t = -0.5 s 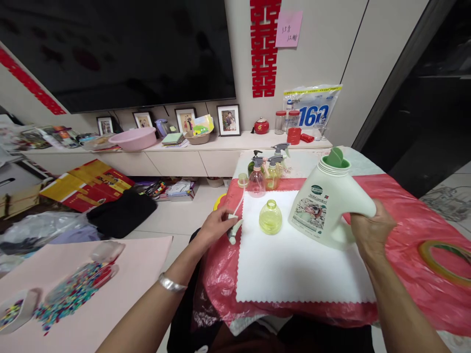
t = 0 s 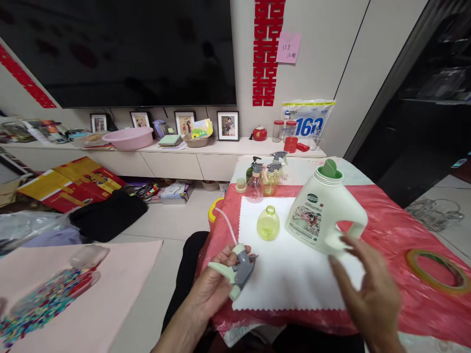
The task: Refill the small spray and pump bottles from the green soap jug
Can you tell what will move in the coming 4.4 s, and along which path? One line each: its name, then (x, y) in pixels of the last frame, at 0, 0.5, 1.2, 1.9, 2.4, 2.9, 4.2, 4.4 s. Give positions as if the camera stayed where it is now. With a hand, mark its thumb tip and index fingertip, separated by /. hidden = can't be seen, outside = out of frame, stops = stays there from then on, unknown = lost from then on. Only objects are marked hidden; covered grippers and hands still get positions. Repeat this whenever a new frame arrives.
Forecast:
round yellow spray bottle: (268, 224) (268, 224) (270, 224) (266, 238) (268, 238) stops
grey and green spray head: (238, 271) (286, 312) (429, 309) (407, 259) (328, 199) (278, 203) (260, 214) (258, 216)
left hand: (241, 254)/(240, 248) (287, 281)/(288, 274) (273, 215)/(273, 208) (271, 230)/(269, 220) (270, 229)/(269, 220) (271, 230)/(269, 219) (269, 227)/(268, 215) (267, 224)/(266, 215)
right hand: (334, 258)/(346, 235) (295, 294)/(284, 280) (386, 301)/(412, 293) (376, 264)/(395, 245) (323, 209)/(324, 190) (283, 211)/(276, 198) (270, 218)/(260, 206) (269, 219)/(260, 205)

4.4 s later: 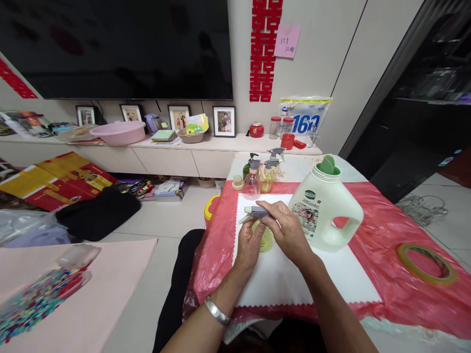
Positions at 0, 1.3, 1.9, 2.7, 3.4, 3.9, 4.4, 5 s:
grey and green spray head: (255, 213) (264, 217) (262, 218) (260, 215) (264, 213) (268, 213) (266, 215) (268, 220)
right hand: (267, 216)/(257, 202) (265, 225)/(262, 216) (267, 225)/(264, 218) (267, 225)/(263, 217) (261, 224)/(262, 219) (264, 224)/(263, 221) (262, 226)/(263, 221) (262, 228)/(264, 217)

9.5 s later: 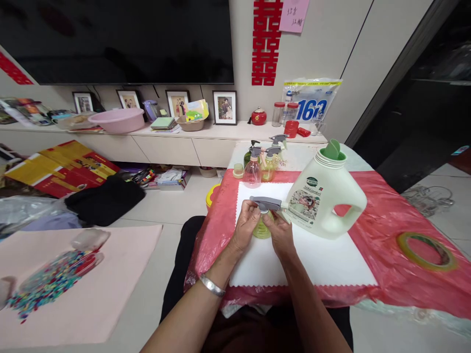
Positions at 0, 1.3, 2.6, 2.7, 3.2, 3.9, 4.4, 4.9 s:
round yellow spray bottle: (262, 227) (266, 225) (308, 279) (317, 282) (408, 244) (367, 170) (360, 173) (360, 173)
grey and green spray head: (267, 204) (272, 203) (387, 260) (399, 267) (456, 230) (377, 155) (370, 156) (370, 156)
left hand: (259, 209)/(258, 207) (261, 209)/(261, 207) (285, 264)/(308, 261) (291, 265)/(318, 274) (266, 231)/(270, 226) (253, 227)/(255, 217) (254, 226)/(256, 217) (255, 222)/(259, 217)
right hand: (264, 214)/(266, 204) (260, 224)/(264, 207) (315, 305)/(320, 236) (321, 307)/(332, 242) (383, 247)/(411, 230) (349, 175)/(379, 160) (368, 176)/(372, 175) (365, 226)/(360, 223)

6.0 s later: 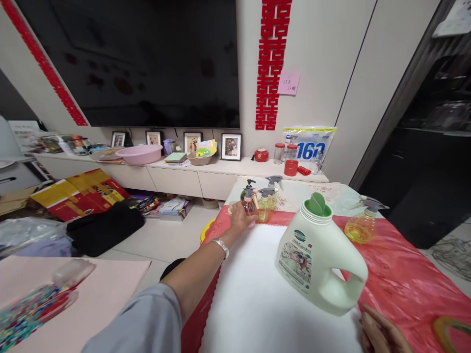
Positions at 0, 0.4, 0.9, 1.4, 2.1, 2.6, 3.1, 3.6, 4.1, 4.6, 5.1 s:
round pink spray bottle: (248, 210) (252, 231) (254, 261) (254, 266) (255, 274) (255, 274) (255, 272) (254, 273) (255, 273) (257, 270) (259, 270)
grey and pink spray head: (249, 194) (254, 208) (258, 240) (257, 242) (257, 252) (257, 252) (258, 250) (258, 250) (256, 252) (263, 233) (232, 219)
left hand: (255, 216)/(246, 205) (259, 237)/(250, 219) (262, 269)/(252, 243) (264, 273)/(254, 246) (266, 287)/(255, 251) (265, 286)/(254, 250) (264, 286)/(254, 250) (266, 286)/(254, 250) (267, 286)/(254, 251) (266, 288)/(254, 250) (267, 291)/(254, 251)

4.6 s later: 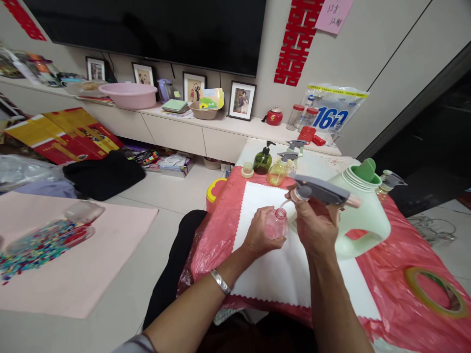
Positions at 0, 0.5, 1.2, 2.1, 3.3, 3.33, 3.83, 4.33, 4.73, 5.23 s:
pale green soap jug: (353, 216) (353, 216) (353, 216) (353, 216) (336, 214) (336, 214) (344, 218) (386, 239) (386, 249) (386, 264)
grey and pink spray head: (321, 192) (257, 179) (252, 194) (250, 208) stops
right hand: (297, 199)/(301, 183) (251, 186)/(255, 184) (254, 194)/(255, 194) (259, 191)/(259, 190) (357, 232)/(361, 226) (355, 232)/(359, 225) (368, 234)/(376, 237) (430, 259)/(434, 258) unknown

